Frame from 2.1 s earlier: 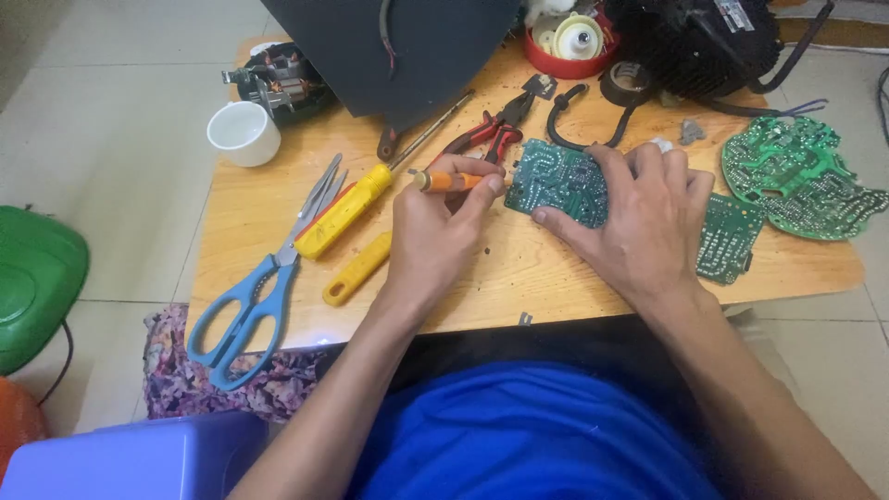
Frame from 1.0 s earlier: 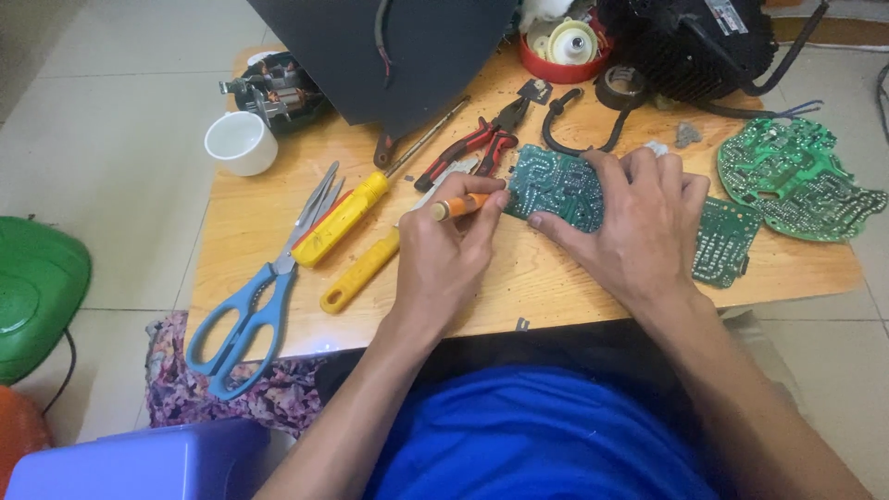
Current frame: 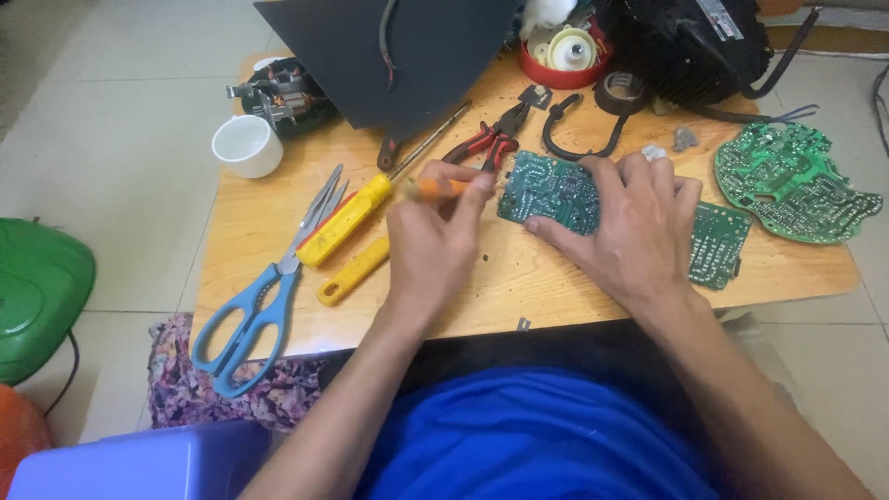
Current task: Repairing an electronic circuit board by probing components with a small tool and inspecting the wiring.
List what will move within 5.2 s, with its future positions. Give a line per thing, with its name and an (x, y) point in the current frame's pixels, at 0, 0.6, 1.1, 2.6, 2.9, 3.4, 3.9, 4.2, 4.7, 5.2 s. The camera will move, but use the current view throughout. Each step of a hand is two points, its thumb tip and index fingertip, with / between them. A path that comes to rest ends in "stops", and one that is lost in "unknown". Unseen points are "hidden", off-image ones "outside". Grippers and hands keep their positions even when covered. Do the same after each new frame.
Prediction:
rectangular green circuit board: (622, 217) (627, 216) (623, 218) (616, 240) stops
small orange screwdriver: (444, 187) (474, 203) (442, 161) (441, 201) (450, 208) (468, 222) (470, 223) (464, 221) (469, 221) (453, 205)
left hand: (486, 177)/(495, 191) (509, 197)/(500, 201) (478, 158)/(483, 165) (475, 192)/(479, 199) (488, 194)/(491, 197) (495, 219)/(507, 208) (497, 220)/(512, 211) (496, 219)/(506, 210) (495, 217)/(504, 210) (487, 200)/(493, 196)
right hand: (526, 225)/(586, 165) (530, 222)/(587, 165) (527, 223)/(587, 165) (528, 234)/(532, 186) (525, 234)/(533, 184) (526, 235)/(552, 184) stops

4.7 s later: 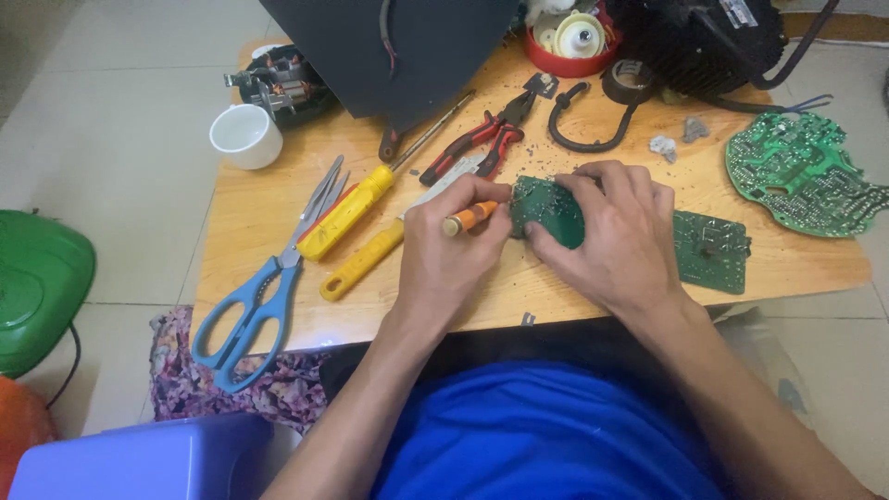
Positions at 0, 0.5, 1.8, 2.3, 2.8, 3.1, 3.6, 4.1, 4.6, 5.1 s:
rectangular green circuit board: (631, 232) (628, 232) (632, 231) (639, 259) (644, 271) (643, 273) (642, 270) (632, 262) (625, 269) (626, 269)
small orange screwdriver: (474, 215) (458, 199) (505, 231) (510, 239) (526, 242) (539, 246) (560, 254) (491, 225) (490, 233) (504, 233)
left hand: (501, 211)/(510, 204) (493, 193)/(499, 190) (521, 215)/(524, 208) (538, 220)/(531, 212) (562, 210)/(547, 204) (574, 210)/(564, 201) (574, 218)/(571, 208) (524, 194)/(515, 186) (524, 211)/(530, 216) (541, 213)/(537, 209)
right hand: (532, 231)/(560, 180) (531, 231)/(557, 180) (528, 233)/(550, 187) (529, 233)/(570, 184) (562, 217)/(600, 207) (586, 218)/(598, 208) (600, 218)/(599, 208) (536, 201)/(596, 179) (571, 266)/(620, 209) (572, 269)/(618, 212)

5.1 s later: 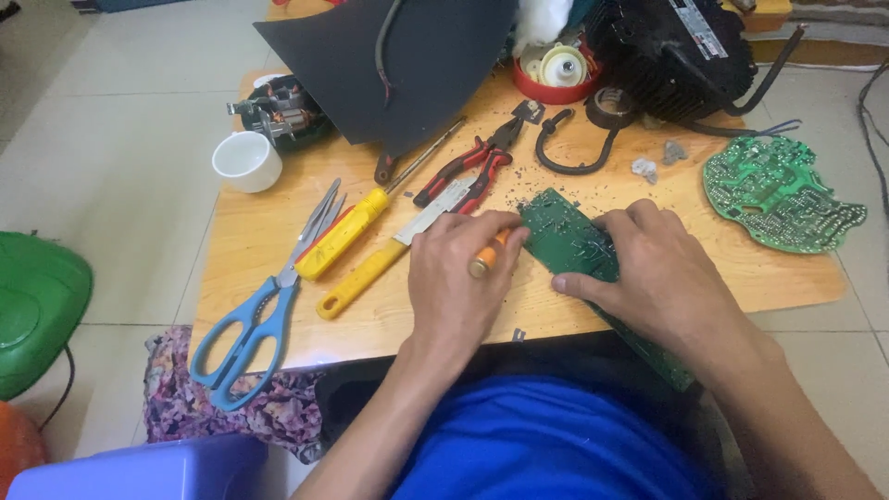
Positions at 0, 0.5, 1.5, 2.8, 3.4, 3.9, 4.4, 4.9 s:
rectangular green circuit board: (608, 285) (613, 216) (605, 218) (595, 217) (591, 212) (590, 216) (593, 219) (598, 207)
small orange screwdriver: (490, 251) (492, 255) (507, 266) (502, 260) (510, 262) stops
left hand: (524, 232)/(521, 228) (526, 235)/(521, 230) (548, 247)/(543, 237) (527, 240)/(524, 239) (536, 244)/(532, 227) stops
right hand: (557, 285)/(599, 230) (579, 232)/(613, 179) (568, 238)/(597, 195) (602, 242)/(622, 192) (597, 246)/(642, 169) (623, 248)/(629, 182) (640, 270)/(678, 199) (640, 258)/(680, 194)

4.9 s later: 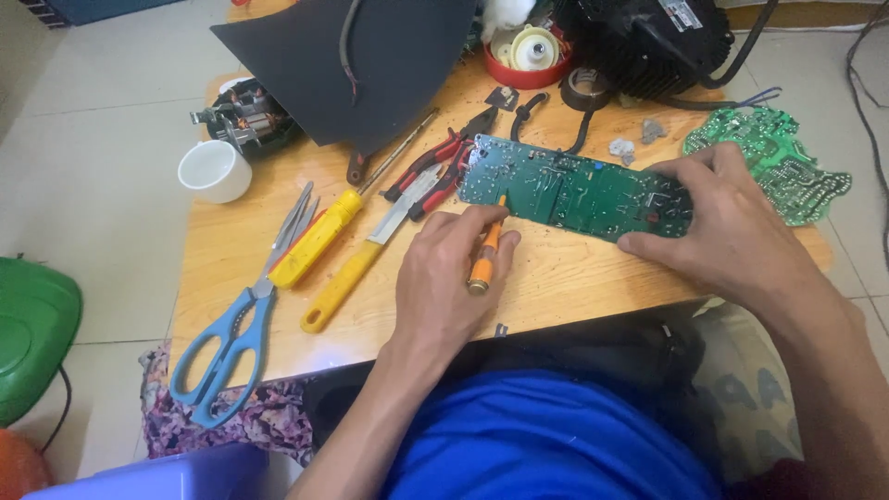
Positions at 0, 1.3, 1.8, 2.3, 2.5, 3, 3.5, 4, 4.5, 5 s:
rectangular green circuit board: (576, 193) (554, 193) stops
small orange screwdriver: (488, 251) (566, 246) (592, 239) (599, 246) (581, 230) (592, 236) (600, 235) stops
left hand: (509, 236)/(506, 220) (603, 230)/(590, 212) (620, 223)/(610, 217) (620, 224)/(610, 219) (611, 216)/(609, 212) (615, 221)/(613, 215) (625, 225)/(622, 210) (625, 219)/(622, 210) stops
right hand: (620, 243)/(659, 174) (599, 231)/(624, 174) (608, 233)/(633, 183) (611, 233)/(630, 182) (607, 233)/(630, 186) (610, 229)/(630, 181) (605, 236)/(630, 187) stops

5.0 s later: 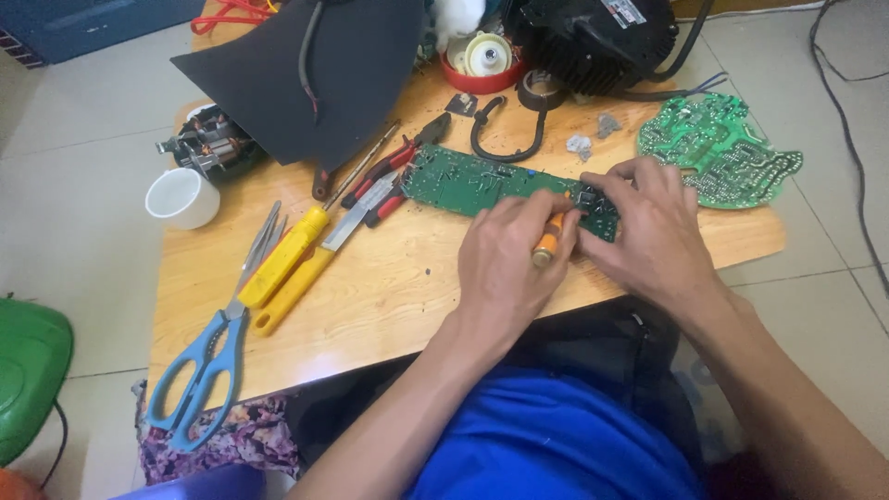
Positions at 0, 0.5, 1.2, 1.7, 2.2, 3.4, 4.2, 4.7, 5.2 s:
rectangular green circuit board: (511, 193) (514, 188) (510, 184) (515, 174) (512, 174) (513, 170) (504, 179) (511, 203) (514, 201)
small orange screwdriver: (551, 236) (554, 241) (559, 222) (522, 211) (539, 230) (485, 197) (452, 254) (497, 271) (522, 282)
left hand: (574, 221)/(570, 213) (566, 223)/(570, 202) (579, 211)/(575, 201) (563, 192)/(560, 191) (567, 216)/(570, 197) (537, 180)/(532, 175) (495, 234)/(490, 223) (538, 253)/(535, 247) (556, 266)/(553, 263)
right hand: (565, 231)/(584, 182) (571, 234)/(593, 167) (577, 224)/(598, 181) (568, 214)/(602, 179) (562, 218)/(602, 178) (552, 220)/(600, 173) (573, 206)/(575, 186) (562, 245)/(578, 188) (573, 246)/(586, 179)

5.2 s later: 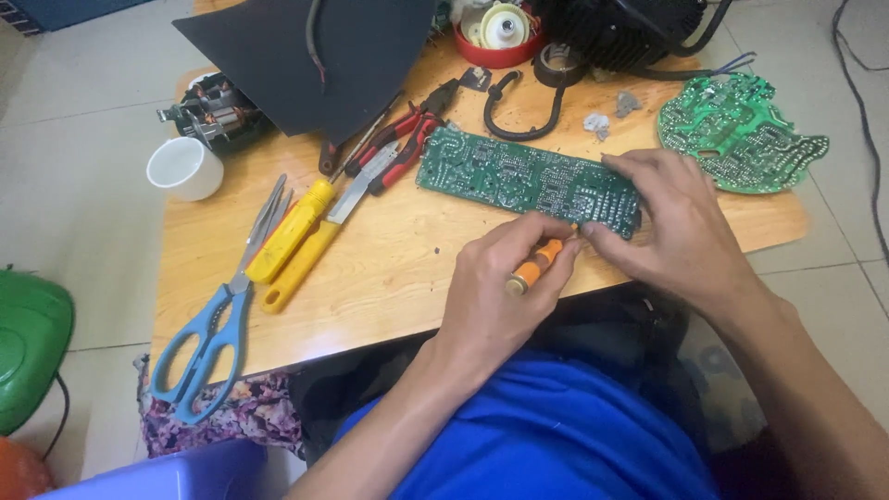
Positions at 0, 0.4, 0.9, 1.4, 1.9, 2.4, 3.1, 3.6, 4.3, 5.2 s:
small orange screwdriver: (539, 262) (557, 287) (571, 299) (563, 291) (548, 285) (511, 226) (520, 211) (509, 248) (539, 242) hidden
left hand: (575, 246)/(572, 243) (574, 259)/(579, 252) (551, 275)/(580, 256) (539, 293)/(572, 261) (564, 256)/(568, 249) (555, 221)/(555, 221) (569, 223)/(565, 222) (548, 232)/(547, 236) (534, 255)/(527, 243) (539, 265)/(547, 245)
right hand: (590, 228)/(605, 159) (590, 228)/(609, 152) (590, 228)/(601, 159) (589, 227)/(604, 156) (587, 224)/(604, 152) (585, 225)/(602, 152) (583, 225)/(600, 153) (582, 218)/(616, 144) stops

